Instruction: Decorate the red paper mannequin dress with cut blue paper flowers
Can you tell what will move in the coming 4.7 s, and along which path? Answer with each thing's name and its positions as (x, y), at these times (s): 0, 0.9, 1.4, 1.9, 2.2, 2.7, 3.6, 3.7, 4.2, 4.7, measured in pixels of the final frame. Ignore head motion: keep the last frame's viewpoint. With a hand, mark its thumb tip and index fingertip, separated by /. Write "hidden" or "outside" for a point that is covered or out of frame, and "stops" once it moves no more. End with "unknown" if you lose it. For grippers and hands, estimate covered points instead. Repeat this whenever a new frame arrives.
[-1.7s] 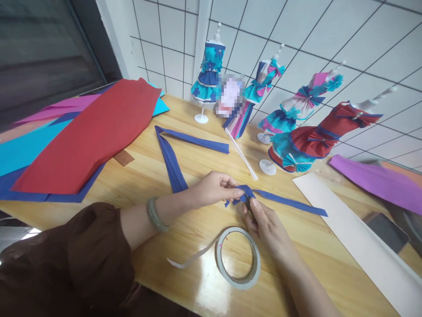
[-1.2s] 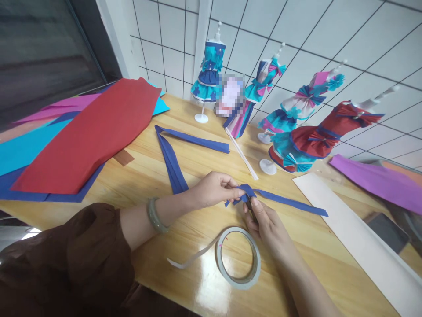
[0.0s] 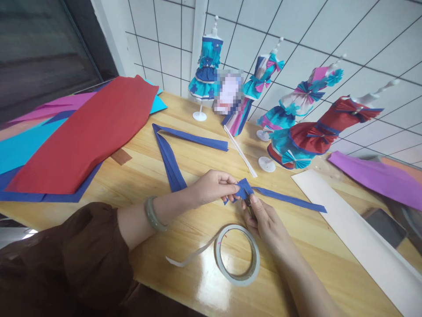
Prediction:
left hand: (244, 190)/(241, 195) (246, 191)/(241, 194) (246, 195)/(242, 198) (247, 197)/(242, 199) (246, 198)/(242, 200) (245, 196)/(241, 199) (246, 201)/(243, 203) stops
right hand: (250, 196)/(243, 212) (252, 196)/(245, 211) (250, 195)/(244, 213) (252, 195)/(245, 213) (252, 194)/(246, 214) (251, 195)/(244, 213) (254, 195)/(251, 216) (254, 194)/(251, 218) (255, 194)/(255, 222) (256, 194)/(254, 222)

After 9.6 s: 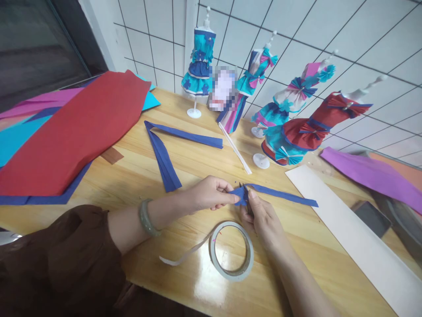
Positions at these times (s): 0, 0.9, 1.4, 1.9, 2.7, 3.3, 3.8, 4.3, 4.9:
small blue paper piece: (239, 195) (237, 194) (236, 191) (236, 191) (236, 191) (236, 189) (235, 187) (234, 191) (232, 183)
left hand: (244, 199)/(236, 203) (239, 197)/(234, 201) (238, 193)/(230, 197) (239, 194)/(229, 197) (238, 194)/(230, 197) (236, 191)/(232, 194) (235, 191)/(233, 195) (236, 195)/(231, 199) (234, 184)/(230, 185)
right hand: (249, 191)/(251, 219) (249, 192)/(252, 220) (249, 192)/(252, 221) (250, 192)/(253, 221) (249, 192)/(252, 220) (250, 192)/(249, 218) (248, 193)/(249, 219) (248, 193)/(250, 222) (253, 192)/(234, 203)

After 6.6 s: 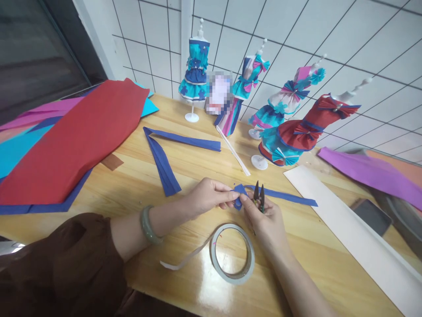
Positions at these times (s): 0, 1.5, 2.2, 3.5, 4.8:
small blue paper piece: (239, 194) (233, 178) (233, 180) (234, 185) (235, 185)
black thread snips: (260, 199) (244, 210) (241, 213) (243, 207) (245, 207)
left hand: (241, 194)/(239, 204) (235, 178)/(235, 185) (235, 181)/(233, 193) (236, 186)/(237, 196) (238, 187)/(238, 197)
right hand: (242, 196)/(241, 202) (248, 194)/(231, 206) (246, 194)/(230, 204) (249, 193)/(231, 206) (250, 193)/(234, 206)

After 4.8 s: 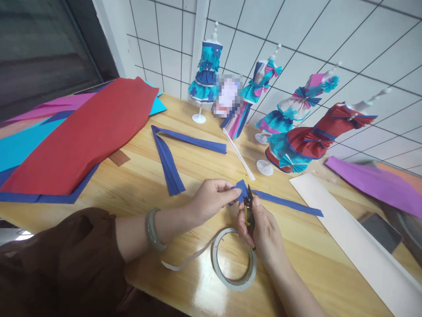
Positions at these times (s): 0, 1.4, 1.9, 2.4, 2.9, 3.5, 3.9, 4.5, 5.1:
left hand: (243, 191)/(243, 201) (242, 191)/(239, 198) (245, 192)/(239, 198) (244, 191)/(238, 197) (244, 193)/(239, 198) (243, 191)/(238, 195) (243, 190)/(237, 194) (242, 194)/(239, 198) (241, 194)/(238, 198)

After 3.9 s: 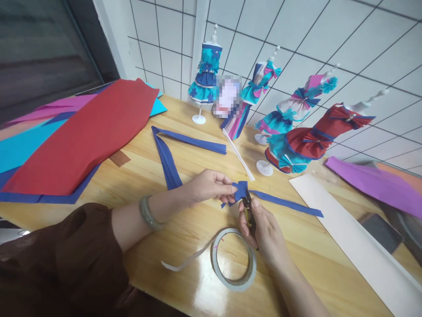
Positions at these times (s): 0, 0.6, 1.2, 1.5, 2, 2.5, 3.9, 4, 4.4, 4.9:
right hand: (253, 200)/(238, 210) (253, 200)/(238, 211) (253, 200)/(238, 213) (252, 200)/(238, 213) (251, 200)/(238, 213) (252, 201)/(238, 213) (250, 203)/(238, 216) (250, 203)/(238, 216) (251, 202)/(237, 215) (252, 201)/(247, 233)

